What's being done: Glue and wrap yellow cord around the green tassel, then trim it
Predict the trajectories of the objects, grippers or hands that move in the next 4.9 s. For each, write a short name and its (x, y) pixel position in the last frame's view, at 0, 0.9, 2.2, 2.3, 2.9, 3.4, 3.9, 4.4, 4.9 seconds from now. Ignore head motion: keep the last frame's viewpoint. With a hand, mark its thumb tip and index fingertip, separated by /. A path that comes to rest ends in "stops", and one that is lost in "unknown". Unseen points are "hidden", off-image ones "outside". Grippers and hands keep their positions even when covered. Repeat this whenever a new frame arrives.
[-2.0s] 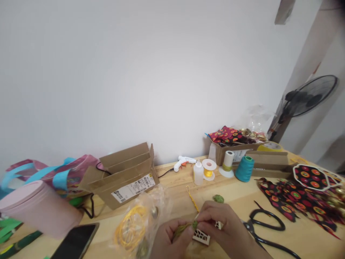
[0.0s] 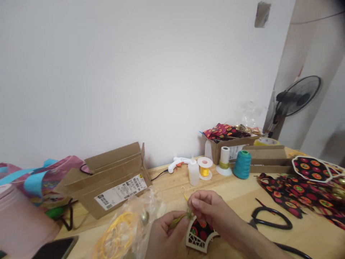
green tassel: (182, 217) (184, 224) (174, 211) (173, 210) (164, 207) (161, 208) (164, 210) (160, 213) (157, 209)
white plastic glue bottle: (194, 173) (194, 173) (194, 173) (194, 173) (192, 171) (198, 191) (198, 195) (196, 196) (197, 191)
left hand: (194, 215)/(195, 219) (190, 224)/(192, 231) (179, 208)/(183, 215) (178, 207)/(182, 213) (170, 205)/(174, 209) (167, 203)/(172, 203) (172, 207)/(174, 206) (170, 207)/(172, 207) (165, 202)/(168, 205)
right hand: (191, 199)/(191, 208) (194, 214)/(190, 219) (204, 176)/(202, 174) (201, 167)/(200, 162) (189, 176)/(188, 166) (200, 195)/(185, 186) (191, 199)/(184, 192) (186, 201)/(182, 198) (192, 197)/(186, 193)

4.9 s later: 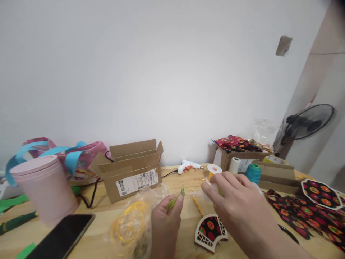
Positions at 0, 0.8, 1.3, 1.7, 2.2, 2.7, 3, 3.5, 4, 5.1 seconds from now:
white plastic glue bottle: (212, 191) (217, 205) (220, 203) (231, 233) (215, 186) (204, 185) (206, 185) (206, 184) (204, 185) (203, 185)
right hand: (211, 193)/(206, 189) (220, 207)/(206, 202) (216, 208)/(206, 196) (221, 214)/(211, 223) (221, 187)/(207, 179) (212, 175)/(199, 179) (216, 180)/(200, 180) (217, 179)/(200, 178) (213, 183)/(197, 180) (214, 178)/(196, 179)

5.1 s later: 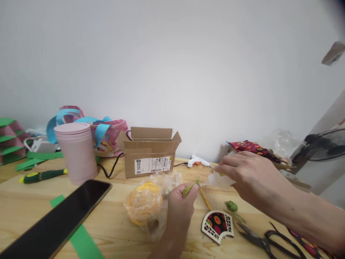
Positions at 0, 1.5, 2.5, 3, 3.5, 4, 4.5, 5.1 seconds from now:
green tassel: (190, 189) (188, 187) (188, 188) (187, 186) (196, 190) (201, 189) (200, 194) (200, 193)
white plastic glue bottle: (222, 179) (222, 180) (223, 180) (243, 170) (248, 187) stops
left hand: (199, 184)/(197, 193) (197, 182)/(196, 189) (197, 182)/(194, 191) (198, 181)/(195, 188) (205, 187)/(202, 196) (209, 188)/(203, 199) (212, 193)/(204, 198) (211, 192)/(204, 200)
right hand: (235, 175)/(216, 172) (230, 176)/(217, 172) (227, 179)/(219, 176) (239, 176)/(238, 163) (252, 188)/(258, 176) (210, 190)/(206, 191) (214, 196)/(211, 203) (213, 188)/(207, 209)

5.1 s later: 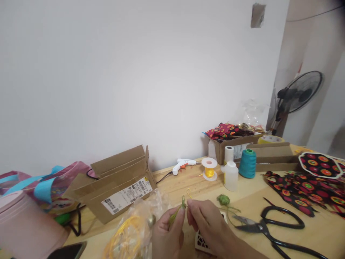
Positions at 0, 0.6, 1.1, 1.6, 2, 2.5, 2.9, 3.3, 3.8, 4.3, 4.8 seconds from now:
green tassel: (178, 212) (180, 212) (177, 213) (181, 213) (179, 211) (181, 212) (169, 209) (174, 209) (181, 213) (184, 215) (186, 215)
left hand: (187, 207)/(186, 217) (188, 207)/(189, 212) (186, 206)/(186, 210) (190, 208)/(190, 213) (188, 208)/(188, 211) (189, 207)/(190, 211) (177, 204)/(178, 212) (181, 206)/(183, 211) (190, 211)/(189, 208) (190, 216)/(192, 212) (191, 211)/(196, 213)
right hand: (190, 200)/(192, 226) (189, 203)/(192, 219) (190, 207)/(191, 213) (190, 202)/(194, 216) (191, 205)/(192, 215) (193, 204)/(196, 217) (202, 190)/(204, 199) (191, 207)/(187, 201) (193, 210)/(190, 211) (194, 210)/(192, 215) (197, 210)/(198, 217)

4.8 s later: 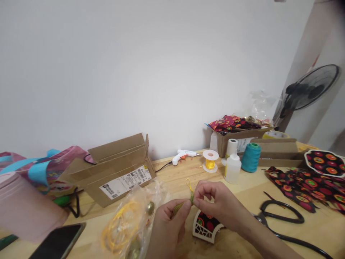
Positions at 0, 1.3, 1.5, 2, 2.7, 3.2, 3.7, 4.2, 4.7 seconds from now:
left hand: (190, 201)/(195, 203) (191, 202)/(194, 205) (191, 201)/(194, 207) (187, 202)/(191, 207) (189, 203)/(191, 207) (191, 201)/(192, 210) (189, 204)/(187, 216) (188, 208)/(189, 218) (188, 207)/(190, 215)
right hand: (197, 201)/(197, 207) (196, 201)/(194, 204) (198, 202)/(196, 206) (199, 199)/(196, 202) (197, 202)/(194, 206) (198, 200)/(201, 206) (196, 202)/(191, 207) (208, 197)/(210, 207) (199, 204)/(198, 212)

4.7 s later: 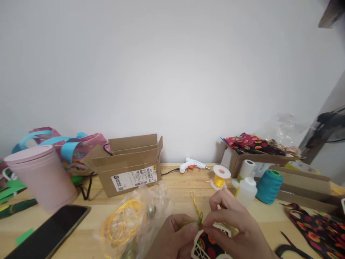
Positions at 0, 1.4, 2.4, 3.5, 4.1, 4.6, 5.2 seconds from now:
green tassel: (196, 223) (195, 218) (195, 216) (194, 219) (194, 218) (195, 218) (198, 221)
left hand: (196, 222)/(195, 232) (196, 216)/(198, 228) (193, 214)/(190, 233) (204, 217)/(204, 225) (197, 216)/(199, 231) (198, 217)/(202, 230) (203, 219)/(208, 228)
right hand: (207, 222)/(206, 231) (208, 218)/(205, 220) (207, 217)/(203, 218) (213, 221)/(211, 228) (205, 217)/(203, 222) (205, 217)/(203, 223) (209, 218)/(208, 227)

